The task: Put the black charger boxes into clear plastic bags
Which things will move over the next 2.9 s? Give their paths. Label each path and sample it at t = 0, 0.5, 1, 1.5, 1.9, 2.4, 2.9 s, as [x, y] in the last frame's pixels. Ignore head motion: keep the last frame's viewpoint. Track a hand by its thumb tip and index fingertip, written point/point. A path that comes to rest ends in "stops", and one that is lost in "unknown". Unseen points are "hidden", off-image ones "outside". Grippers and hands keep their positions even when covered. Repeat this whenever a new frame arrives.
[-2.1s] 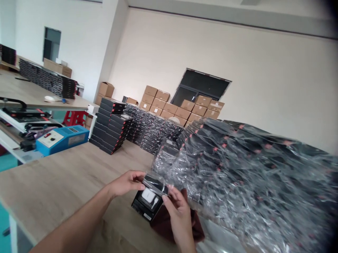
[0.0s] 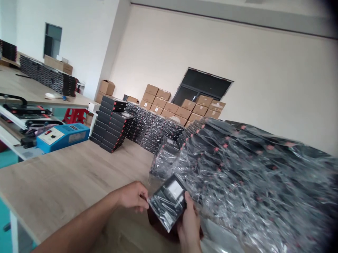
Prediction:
black charger box: [169, 201] [182, 210] [163, 183] [144, 155] [144, 152] [174, 143] [173, 142]
clear plastic bag: [167, 203] [177, 217] [160, 190] [144, 165] [143, 163] [173, 145] [172, 143]
left hand: [151, 207]/[148, 204] [150, 220]/[146, 222] [160, 206]/[161, 190] [147, 171]/[145, 163] [146, 168]/[143, 161] [178, 144]/[168, 146] [135, 126]/[137, 120]
right hand: [185, 192]/[182, 192] [195, 197]/[189, 197] [162, 193]/[159, 194] [157, 194]/[152, 200] [146, 197]/[140, 207] [139, 208]/[136, 215] [139, 206]/[136, 212]

